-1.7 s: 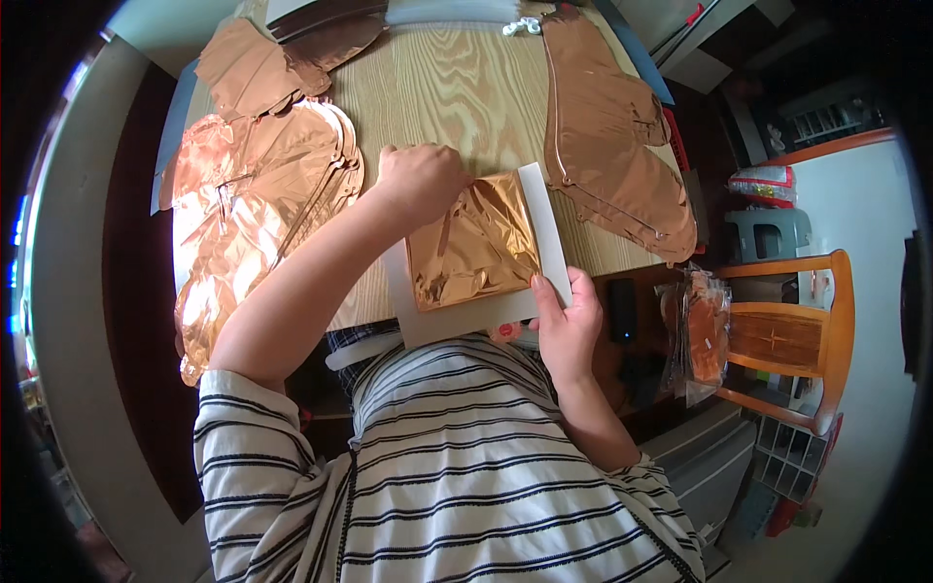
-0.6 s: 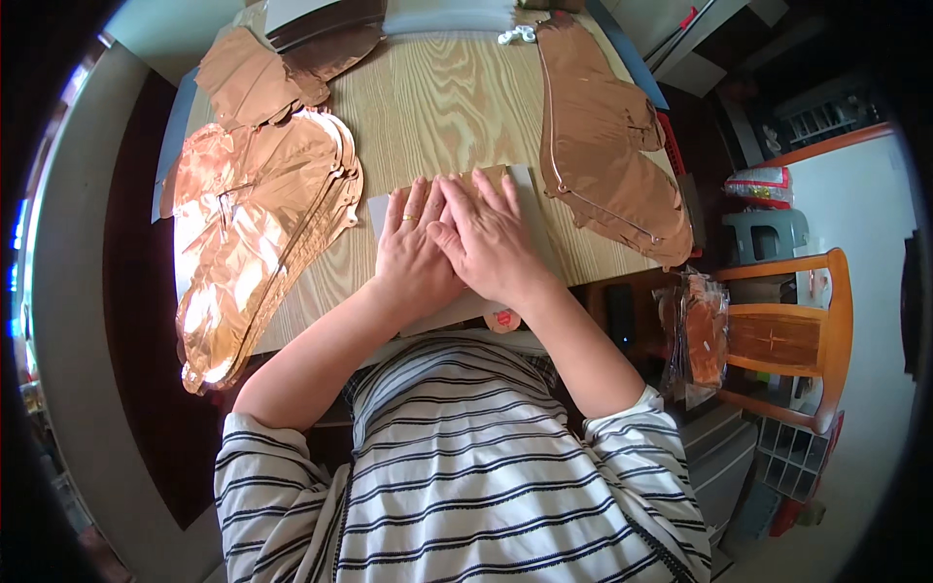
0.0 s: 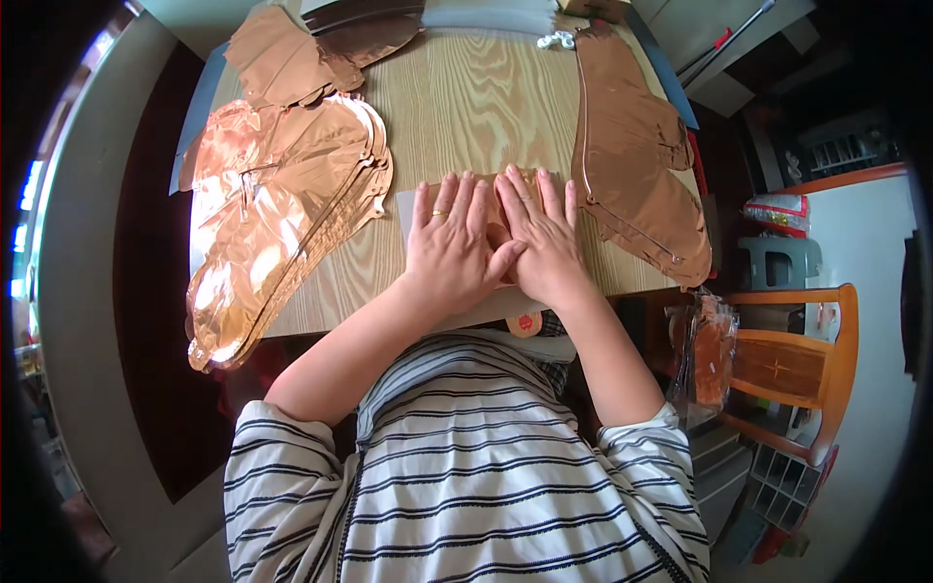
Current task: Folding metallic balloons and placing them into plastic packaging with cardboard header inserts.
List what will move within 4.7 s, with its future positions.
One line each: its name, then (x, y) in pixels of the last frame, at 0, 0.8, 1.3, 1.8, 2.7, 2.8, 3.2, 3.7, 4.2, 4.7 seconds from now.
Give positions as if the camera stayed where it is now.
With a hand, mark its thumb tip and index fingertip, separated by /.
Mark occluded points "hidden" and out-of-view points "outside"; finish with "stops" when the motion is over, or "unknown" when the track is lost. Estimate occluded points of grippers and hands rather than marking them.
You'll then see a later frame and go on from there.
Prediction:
folded rose-gold foil balloon: (491, 238) (491, 238) (491, 238) (491, 238) (482, 243) (477, 244) (474, 250) (450, 262) (482, 245) (477, 246)
white cardboard header insert: (488, 251) (488, 251) (488, 251) (488, 251) (479, 259) (478, 260) (476, 268) (650, 299) (474, 262) (472, 260)
left hand: (514, 246)/(480, 183) (494, 253)/(477, 185) (490, 259)/(466, 186) (484, 234)/(470, 178) (458, 211)/(460, 178) (455, 199)/(454, 173) (443, 197)/(436, 199) (424, 205)/(422, 214) (455, 189)/(442, 194) (442, 190)/(434, 191)
right hand: (493, 232)/(505, 176) (492, 227)/(505, 175) (513, 225)/(532, 174) (579, 295)/(572, 309) (556, 304)/(547, 296) (558, 303)/(549, 295) (561, 308)/(553, 302) (710, 348)/(705, 339) (572, 271)/(574, 275) (528, 163)/(520, 161)

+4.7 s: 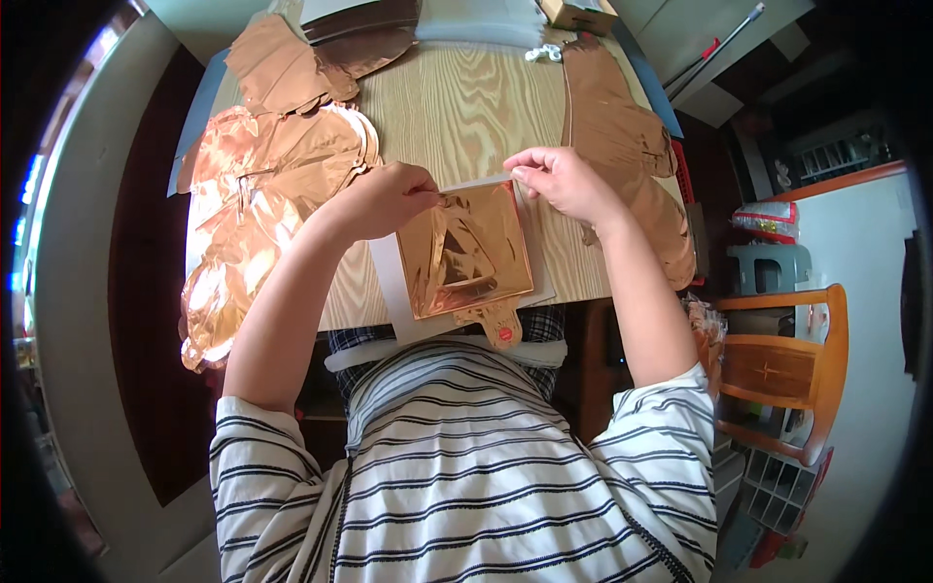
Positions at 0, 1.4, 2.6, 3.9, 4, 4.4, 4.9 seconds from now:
left hand: (432, 198)/(425, 199) (422, 196)/(413, 204) (402, 203)/(390, 179) (469, 268)/(470, 208) (466, 267)/(466, 207) (438, 270)/(424, 210) (405, 262)/(413, 213)
right hand: (515, 172)/(507, 170) (491, 191)/(505, 211) (504, 197)/(511, 205) (455, 247)/(474, 193) (461, 248)/(480, 192) unknown

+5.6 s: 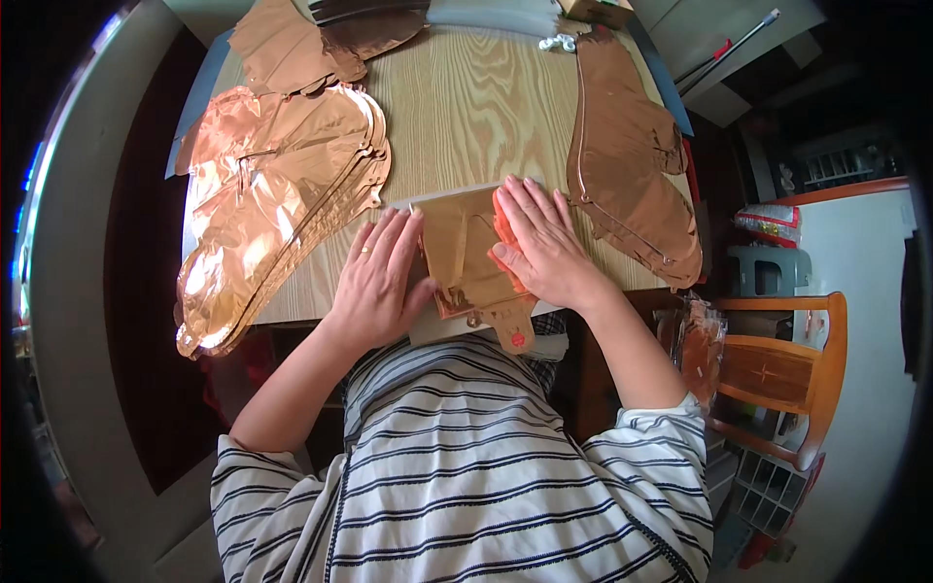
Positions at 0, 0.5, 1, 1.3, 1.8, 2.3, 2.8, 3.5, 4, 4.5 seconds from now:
folded rose-gold foil balloon: (469, 251) (472, 220) (472, 225) (472, 229) (476, 227) (493, 210) (495, 195) (495, 211) (495, 211) (494, 197)
white cardboard header insert: (475, 262) (469, 235) (475, 237) (477, 238) (481, 236) (487, 227) stops
small white ribbon roll: hidden hidden hidden hidden hidden hidden hidden hidden (538, 70) (534, 257)
left hand: (433, 280)/(415, 210) (447, 229)/(420, 162) (446, 284)/(462, 253) (443, 283)/(464, 248) (452, 279)/(465, 253) (445, 244)/(450, 229) (442, 209)/(443, 191) (449, 255)/(456, 234) (445, 251)/(455, 237) (450, 231)/(460, 212)
right hand: (496, 246)/(507, 186) (491, 221)/(510, 167) (496, 223)/(504, 173) (499, 221)/(502, 172) (509, 218)/(502, 175) (554, 313)/(538, 285) (510, 228)/(516, 213) (581, 102)/(577, 97) (542, 71)/(545, 71) (548, 260)/(550, 256)

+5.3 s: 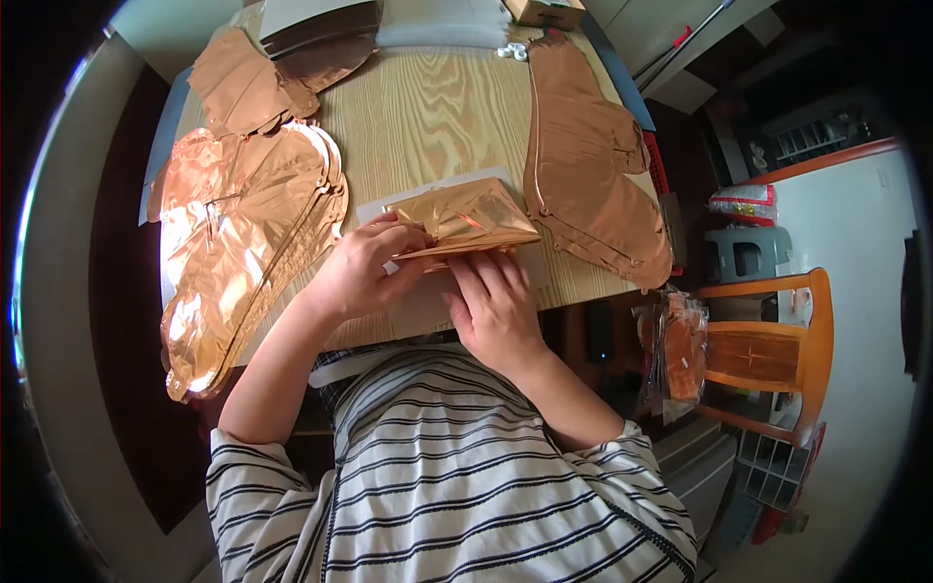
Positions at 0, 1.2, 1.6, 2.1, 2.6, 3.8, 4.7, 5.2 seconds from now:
folded rose-gold foil balloon: (459, 223) (451, 244) (448, 246) (447, 220) (448, 238) stops
white cardboard header insert: (452, 248) (452, 248) (448, 249) (447, 223) (446, 241) stops
left hand: (422, 265)/(424, 242) (444, 297)/(431, 256) (459, 283)/(420, 213) (455, 244)/(418, 173) (465, 257)/(427, 190) (456, 268)/(422, 200) (442, 265)/(413, 196) (447, 267)/(411, 200)
right hand: (453, 297)/(454, 254) (467, 223)/(475, 173) (465, 234)/(476, 179) (457, 217)/(480, 162) (488, 188)/(496, 145) (508, 200)/(516, 159) (449, 246)/(468, 186) (483, 142)/(487, 121)

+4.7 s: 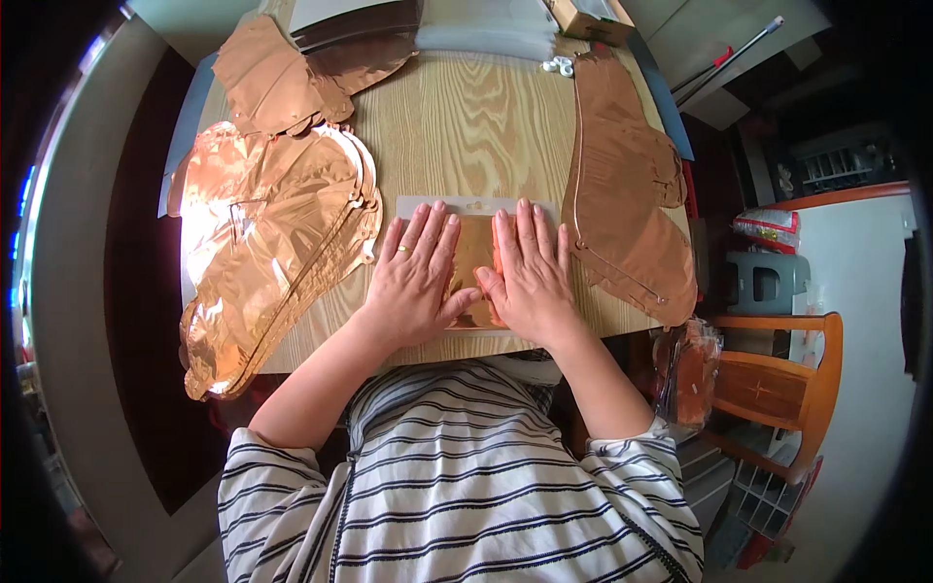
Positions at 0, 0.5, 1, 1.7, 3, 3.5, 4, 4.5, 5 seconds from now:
folded rose-gold foil balloon: (472, 271) (472, 271) (472, 271) (472, 271) (477, 276) (484, 324) (489, 347) (467, 365) (481, 368)
white cardboard header insert: (475, 268) (475, 268) (475, 268) (475, 268) (473, 270) (479, 318) (486, 342) (458, 366) (474, 368)
clear plastic bag with warning text: hidden hidden (492, 18) (478, 13) (466, 136) (458, 181) (460, 186) (474, 210) (493, 216)
left hand: (474, 291)/(449, 217) (479, 294)/(447, 221) (484, 303)/(457, 233) (476, 289)/(450, 226) (417, 108)/(421, 96) (433, 186)/(424, 180) (431, 206)/(422, 196) (439, 236)/(433, 227) (468, 247)/(455, 237)
right hand: (481, 270)/(505, 210) (527, 170)/(531, 144) (509, 17)/(535, 11) (505, 12)/(521, 16) (464, 248)/(469, 208) (586, 362)/(586, 355) (516, 374)/(513, 362) (507, 377)/(500, 345) (518, 378)/(517, 358)

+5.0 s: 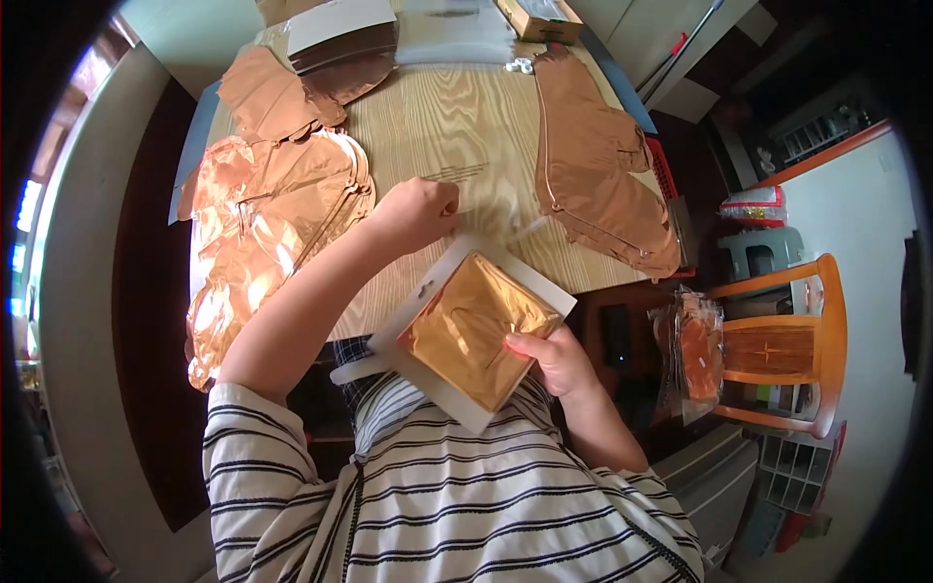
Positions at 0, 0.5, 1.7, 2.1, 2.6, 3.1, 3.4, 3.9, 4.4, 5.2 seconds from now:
folded rose-gold foil balloon: (478, 331) (493, 296) (473, 295) (477, 292) (478, 302) (473, 364) (469, 374) (476, 381) (461, 331) (470, 300)
white cardboard header insert: (471, 332) (494, 288) (476, 284) (475, 283) (472, 296) (466, 356) (458, 360) (466, 369) (455, 333) (462, 301)
clear plastic bag with warning text: (474, 192) (462, 191) (453, 212) (457, 220) (457, 243) (461, 294) (454, 308) (466, 366) (454, 324) (463, 305)
left hand: (454, 220)/(442, 213) (448, 240)/(444, 228) (460, 268)/(462, 258) (418, 286)/(421, 271) (387, 319)/(410, 307) (385, 358)/(394, 364) (383, 330)/(410, 329) (388, 410)/(411, 398) (429, 413)/(412, 355) (412, 375)/(376, 325)
right hand: (514, 333)/(511, 317) (516, 317)/(521, 296) (488, 321)/(489, 303) (493, 317)/(490, 303) (505, 327)/(493, 327) (588, 323)/(542, 324) (531, 312)/(516, 313) (539, 383)/(520, 394) (517, 383)/(523, 318) (522, 368)/(521, 369)

